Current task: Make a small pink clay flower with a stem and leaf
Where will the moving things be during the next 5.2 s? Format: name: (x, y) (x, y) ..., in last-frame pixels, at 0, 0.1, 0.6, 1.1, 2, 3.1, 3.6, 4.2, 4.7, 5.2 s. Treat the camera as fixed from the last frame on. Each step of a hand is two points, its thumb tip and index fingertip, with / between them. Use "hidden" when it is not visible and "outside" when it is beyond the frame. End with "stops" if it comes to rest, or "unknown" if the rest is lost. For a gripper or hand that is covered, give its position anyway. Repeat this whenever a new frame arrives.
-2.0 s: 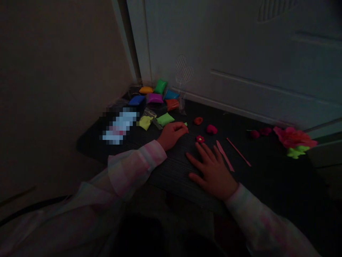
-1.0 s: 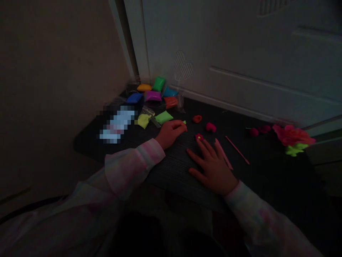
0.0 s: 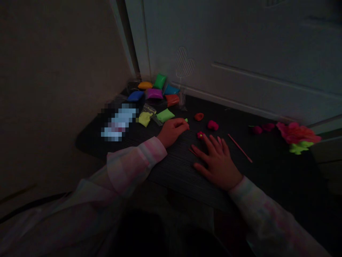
thin brown clay stem: hidden hidden hidden (188, 159) hidden hidden (195, 143) (195, 141) (200, 146) (204, 144)
left hand: (188, 126)/(188, 132) (188, 126)/(188, 131) (188, 126)/(188, 131) (188, 126)/(188, 131) (188, 126)/(188, 131) (188, 126)/(188, 131) (189, 128)/(189, 132) (190, 142)/(191, 140) (196, 146)/(198, 145) (199, 143)/(207, 130)
right hand: (190, 172)/(187, 152) (189, 173)/(186, 153) (188, 176)/(184, 155) (194, 167)/(189, 154) (187, 174)/(184, 154) (185, 176)/(182, 155) (207, 153)/(205, 144) (207, 150)/(204, 145) (202, 152)/(202, 147) (208, 148)/(209, 148)

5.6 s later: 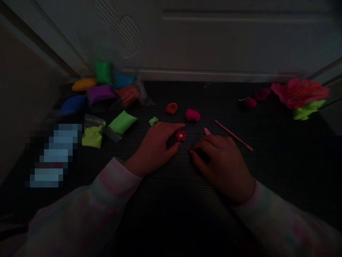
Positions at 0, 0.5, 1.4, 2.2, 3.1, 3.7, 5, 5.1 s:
small pink clay flower: (181, 136) (183, 143) (183, 143) (184, 144) (184, 143) stops
left hand: (178, 143)/(185, 126) (180, 148)/(188, 134) (181, 148)/(188, 140) (184, 151)/(190, 142) (187, 150)/(190, 137) (183, 148)/(189, 138) (183, 144)/(182, 137) (184, 146)/(183, 138)
right hand: (193, 152)/(193, 151) (195, 151)/(195, 150) (195, 151)/(194, 149) (194, 151)/(193, 148) (194, 151)/(193, 148) (195, 151)/(194, 149) (218, 137)/(212, 134) (216, 137)/(212, 135)

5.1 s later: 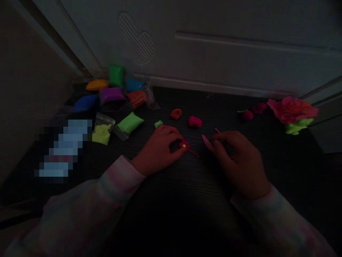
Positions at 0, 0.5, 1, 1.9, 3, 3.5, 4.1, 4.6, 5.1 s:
small pink clay flower: (184, 145) (184, 143) (183, 144) (192, 147) hidden hidden hidden hidden hidden
pink plastic clay knife: (208, 143) (208, 143) (208, 143) (208, 143) (208, 143) (211, 137) (205, 148) stops
left hand: (186, 149)/(185, 142) (184, 143)/(185, 134) (183, 143)/(185, 135) (190, 147)/(192, 140) (192, 149)/(188, 143) (201, 154)/(196, 151) (200, 154)/(195, 152) (193, 149)/(195, 145) (194, 148)/(195, 145)
right hand: (216, 143)/(211, 141) (200, 153)/(197, 148) (193, 155)/(192, 152) (195, 158)/(196, 144) (213, 147)/(214, 149) (216, 144)/(216, 142) (212, 156)/(208, 155) stops

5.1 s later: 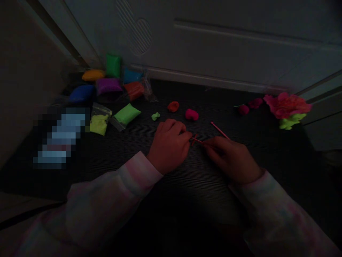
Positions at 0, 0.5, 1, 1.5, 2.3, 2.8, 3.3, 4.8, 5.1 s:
pink plastic clay knife: (200, 141) (200, 141) (201, 143) (198, 142) (203, 132) (204, 133) (205, 133) (213, 142) (213, 142)
left hand: (189, 140)/(191, 137) (189, 140)/(191, 138) (188, 139)/(191, 136) (191, 142)/(187, 139) (170, 107)/(169, 109) (172, 109)/(176, 103) (173, 108)/(176, 111) (158, 110)/(164, 100) (158, 110)/(164, 102)
right hand: (207, 149)/(203, 148) (206, 149)/(203, 149) (205, 149)/(202, 148) (205, 149)/(201, 148) (208, 137)/(205, 134) (209, 138)/(203, 133) (200, 140)/(196, 136) (186, 159)/(187, 141) (185, 160)/(186, 141)

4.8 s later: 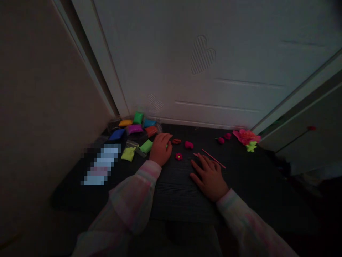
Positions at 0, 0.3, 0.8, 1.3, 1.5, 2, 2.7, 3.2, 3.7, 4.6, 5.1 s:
right hand: (190, 175)/(189, 162) (190, 176)/(189, 163) (190, 177)/(188, 163) (189, 179)/(187, 165) (190, 179)/(187, 165) (191, 178)/(189, 164) (190, 177)/(188, 165) (189, 179)/(186, 166) (191, 178)/(188, 164) (187, 180)/(182, 169) (186, 171)/(187, 170)

